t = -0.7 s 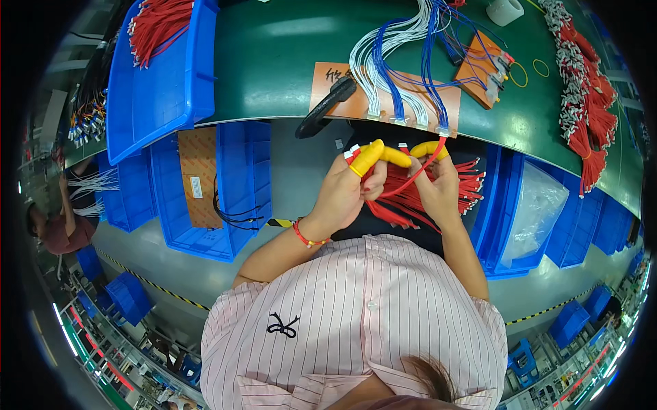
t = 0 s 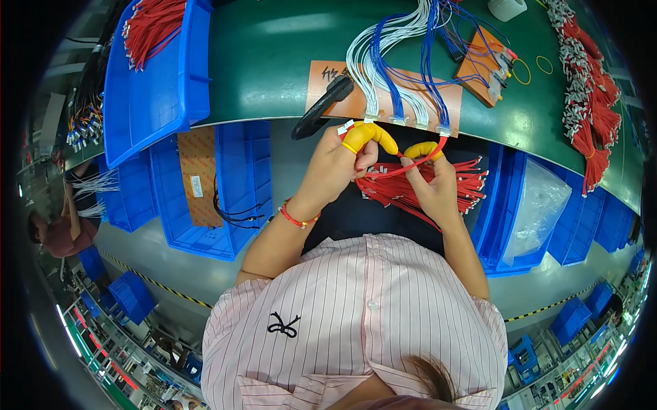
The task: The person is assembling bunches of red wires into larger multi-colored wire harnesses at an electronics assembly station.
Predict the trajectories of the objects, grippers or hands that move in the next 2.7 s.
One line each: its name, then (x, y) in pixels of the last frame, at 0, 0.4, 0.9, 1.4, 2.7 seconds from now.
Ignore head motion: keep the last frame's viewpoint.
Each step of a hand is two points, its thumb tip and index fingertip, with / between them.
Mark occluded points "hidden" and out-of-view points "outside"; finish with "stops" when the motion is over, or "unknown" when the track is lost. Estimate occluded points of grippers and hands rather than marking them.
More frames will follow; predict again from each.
red wire cable with white connectors: (400, 171) (401, 176) (402, 181) (397, 232) hidden
small bunch of red wires: (361, 180) (361, 172) (360, 176) (382, 223) (360, 180)
red wire cable with white connectors: hidden hidden (417, 160) (419, 189) (404, 183)
left hand: (367, 125)/(386, 147) (366, 126)/(385, 146) (363, 122)/(393, 134) (382, 165)/(399, 192) (364, 128)/(386, 130)
right hand: (404, 163)/(411, 156) (404, 163)/(411, 156) (416, 161)/(414, 147) (420, 157)/(419, 144) (445, 145)/(432, 140)

